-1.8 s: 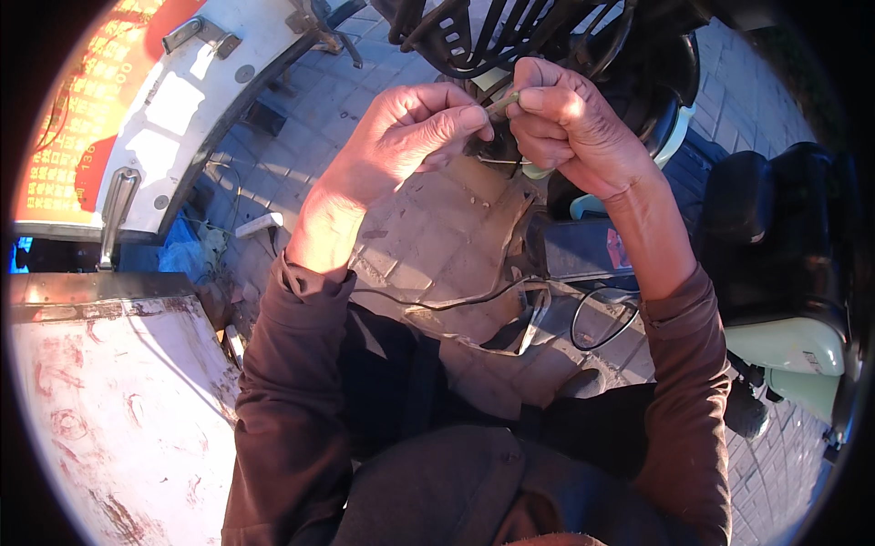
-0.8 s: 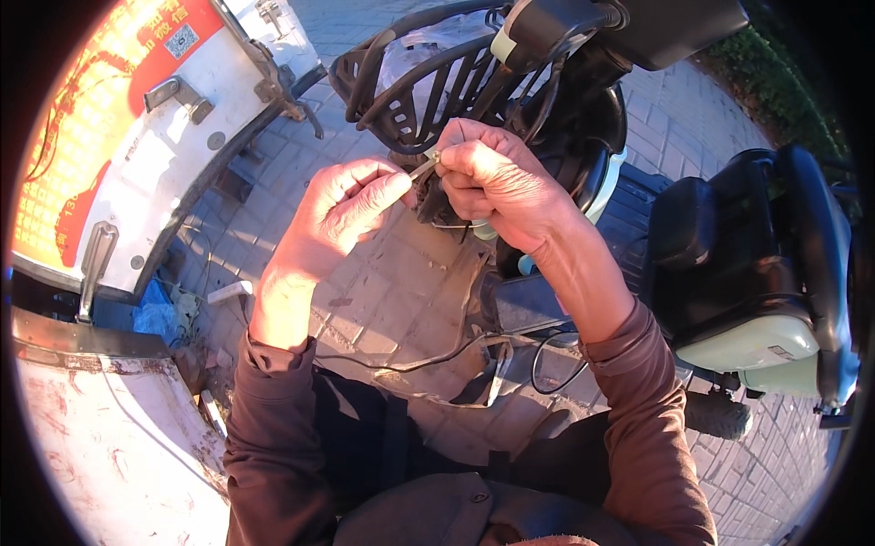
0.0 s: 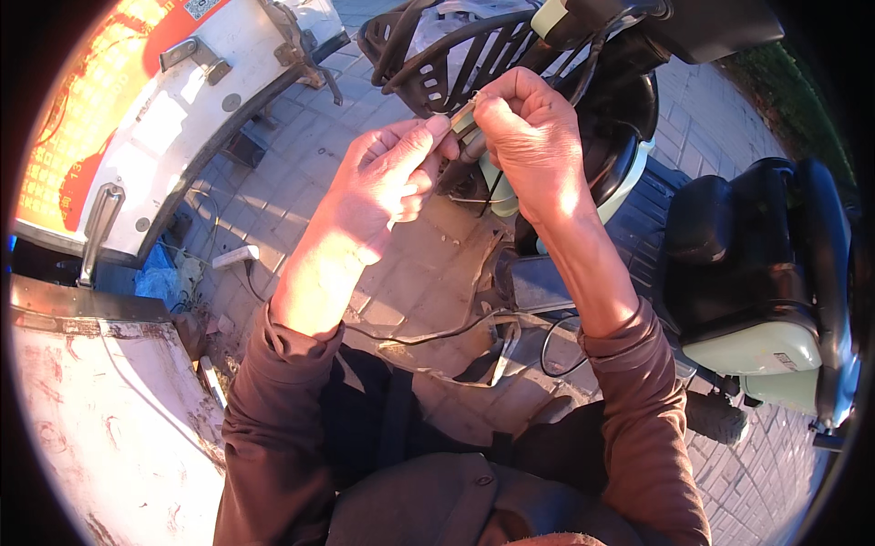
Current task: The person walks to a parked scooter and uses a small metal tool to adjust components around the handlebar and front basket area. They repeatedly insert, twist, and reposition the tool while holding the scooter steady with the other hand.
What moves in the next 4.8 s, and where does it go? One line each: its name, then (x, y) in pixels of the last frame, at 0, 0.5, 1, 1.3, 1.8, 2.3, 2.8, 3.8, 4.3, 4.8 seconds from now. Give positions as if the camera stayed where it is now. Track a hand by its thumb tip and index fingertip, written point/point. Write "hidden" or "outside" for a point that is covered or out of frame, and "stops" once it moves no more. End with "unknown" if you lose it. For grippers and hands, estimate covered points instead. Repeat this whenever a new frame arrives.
small thin metal tool: (461, 117) (391, 108) (456, 87) (567, 74) (613, 46) hidden hidden hidden hidden hidden
left hand: (436, 125)/(448, 158) (385, 111)/(403, 134) (447, 84)/(461, 87) (566, 70)/(563, 75) (622, 66)/(610, 53) (604, 51)/(591, 40) (599, 37)/(584, 29) (582, 28)/(593, 32) (571, 26)/(578, 36) (580, 35)/outside
right hand: (474, 109)/(478, 114) (511, 98)/(514, 95) (441, 164)/(450, 160) (531, 121)/(518, 131) (613, 56)/(595, 56) (621, 31)/(605, 38) (618, 58)/(607, 37) (608, 68)/(595, 45) (594, 66)/(588, 45) (583, 78)/(586, 42)

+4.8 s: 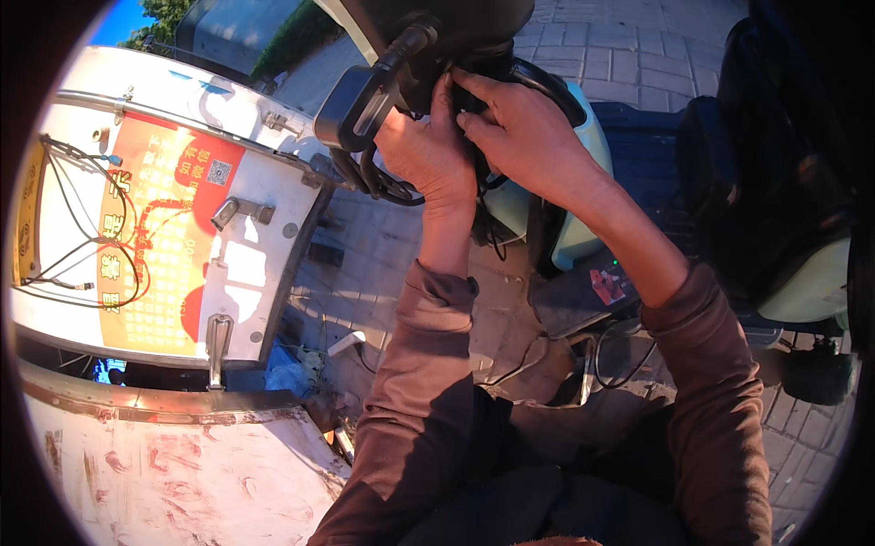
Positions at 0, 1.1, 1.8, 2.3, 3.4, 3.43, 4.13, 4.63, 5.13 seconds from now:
left hand: (451, 77)/(389, 76) (445, 76)/(428, 59) (460, 76)/(421, 51) (453, 76)/(417, 54) (455, 71)/(404, 62) (455, 73)/(405, 63) (449, 75)/(389, 72) stops
right hand: (469, 120)/(461, 79) (457, 94)/(450, 97) (518, 22)/(493, 25) (487, 27)/(465, 28) (470, 53)/(456, 35) (471, 53)/(456, 35) (463, 70)/(465, 46) (459, 67)/(463, 38) (453, 71)/(457, 44)

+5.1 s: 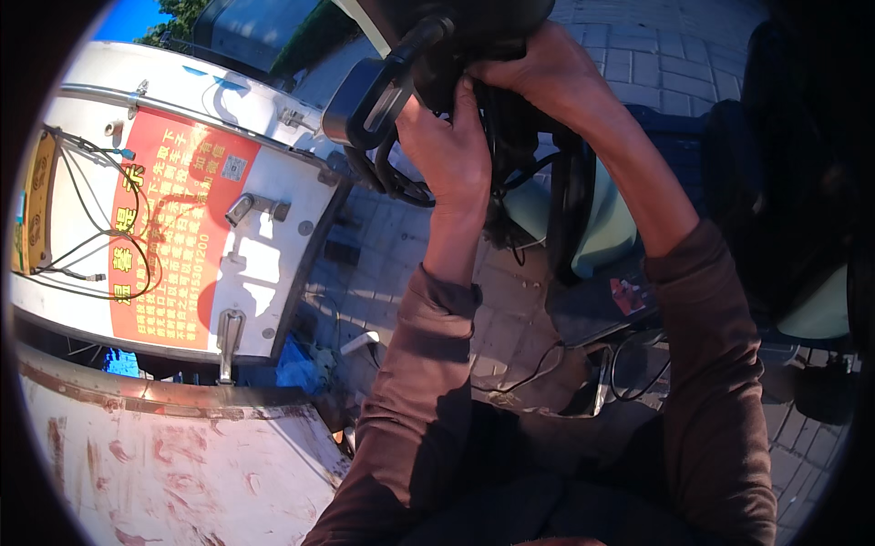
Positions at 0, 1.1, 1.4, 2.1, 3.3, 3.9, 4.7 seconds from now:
left hand: (464, 82)/(404, 61) (466, 75)/(394, 59) (461, 76)/(392, 60) (471, 67)/(398, 60) (461, 69)/(379, 68) (463, 68)/(364, 53) (465, 67)/(383, 49)
right hand: (472, 68)/(476, 40) (477, 64)/(493, 32) (477, 63)/(495, 35) (470, 64)/(499, 42) (469, 61)/(501, 43) (471, 58)/(509, 23) (466, 52)/(518, 33)

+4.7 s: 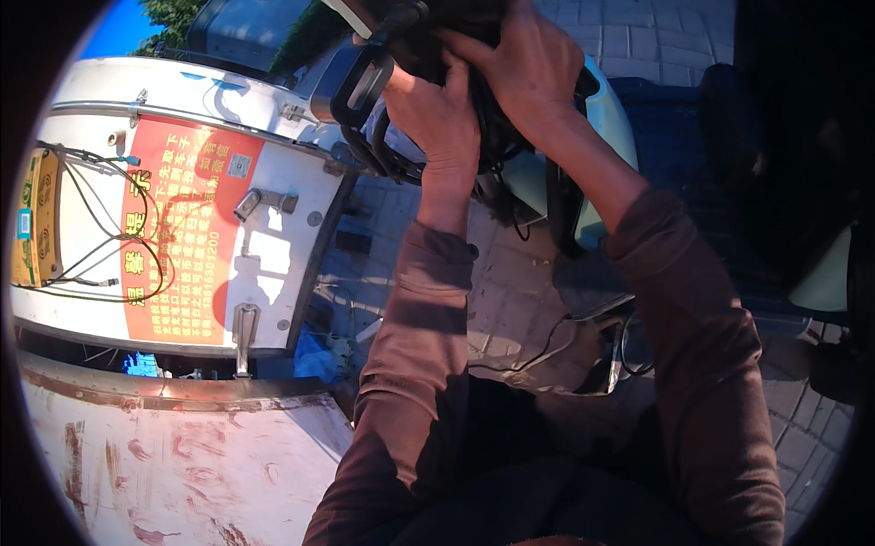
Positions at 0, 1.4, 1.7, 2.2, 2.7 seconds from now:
left hand: (454, 47)/(372, 37) (371, 75)/(345, 42) (369, 76)/(343, 43) (386, 82)/(346, 43) (200, 112)/(257, 57)
right hand: (453, 33)/(502, 11) (445, 56)/(441, 34) (450, 45)/(440, 35) (465, 40)/(486, 64) (435, 132)/(475, 48)

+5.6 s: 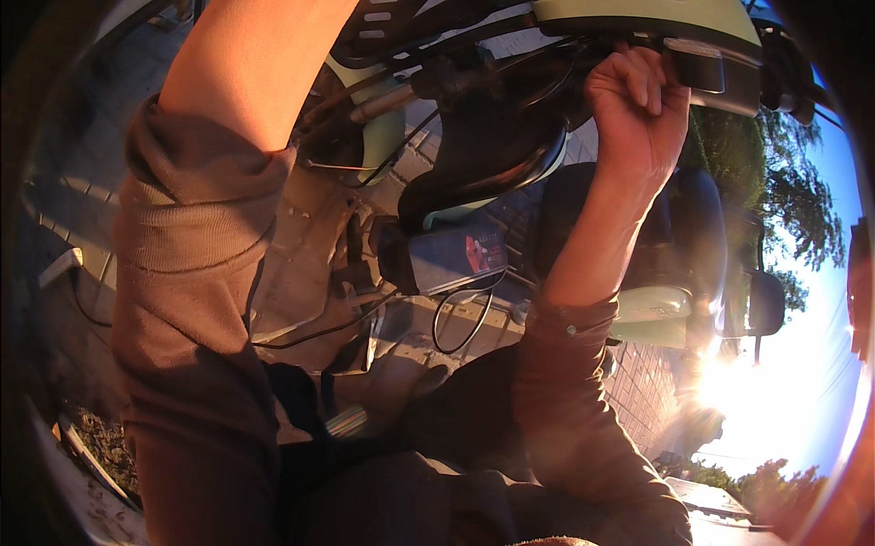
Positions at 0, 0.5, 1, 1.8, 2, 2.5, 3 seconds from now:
right hand: (678, 63)/(663, 39) (672, 73)/(644, 49) (670, 80)/(651, 84) (654, 120)/(627, 91) (637, 152)/(613, 124) (529, 226)/(506, 204) (537, 237)/(514, 213)

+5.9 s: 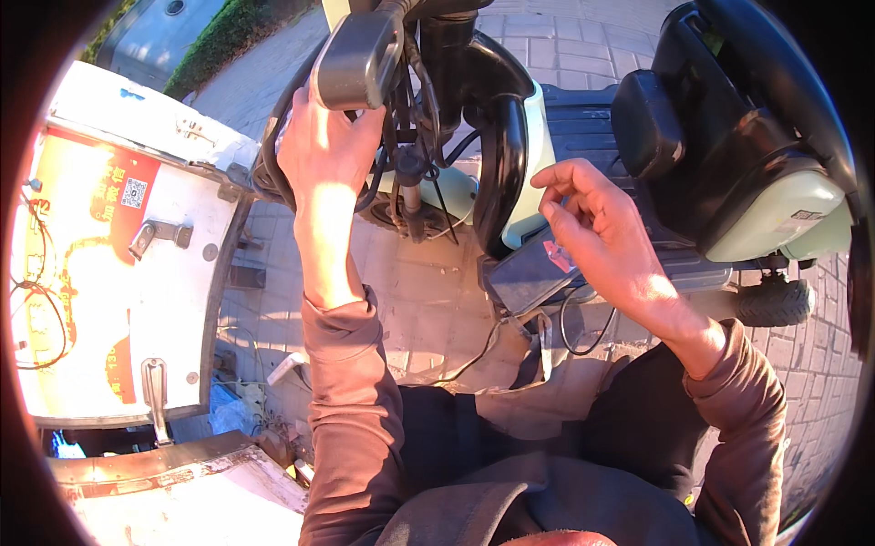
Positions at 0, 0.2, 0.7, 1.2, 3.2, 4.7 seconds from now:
left hand: (377, 96)/(336, 68) (398, 81)/(356, 45) (412, 23)/(384, 4) (399, 16)/outside (394, 26)/(366, 9) (414, 13)/(371, 7)
right hand: (552, 212)/(543, 190) (544, 225)/(539, 203) (542, 231)/(534, 208) (536, 236)/(525, 218) (528, 250)/(519, 238) (524, 254)/(517, 244)

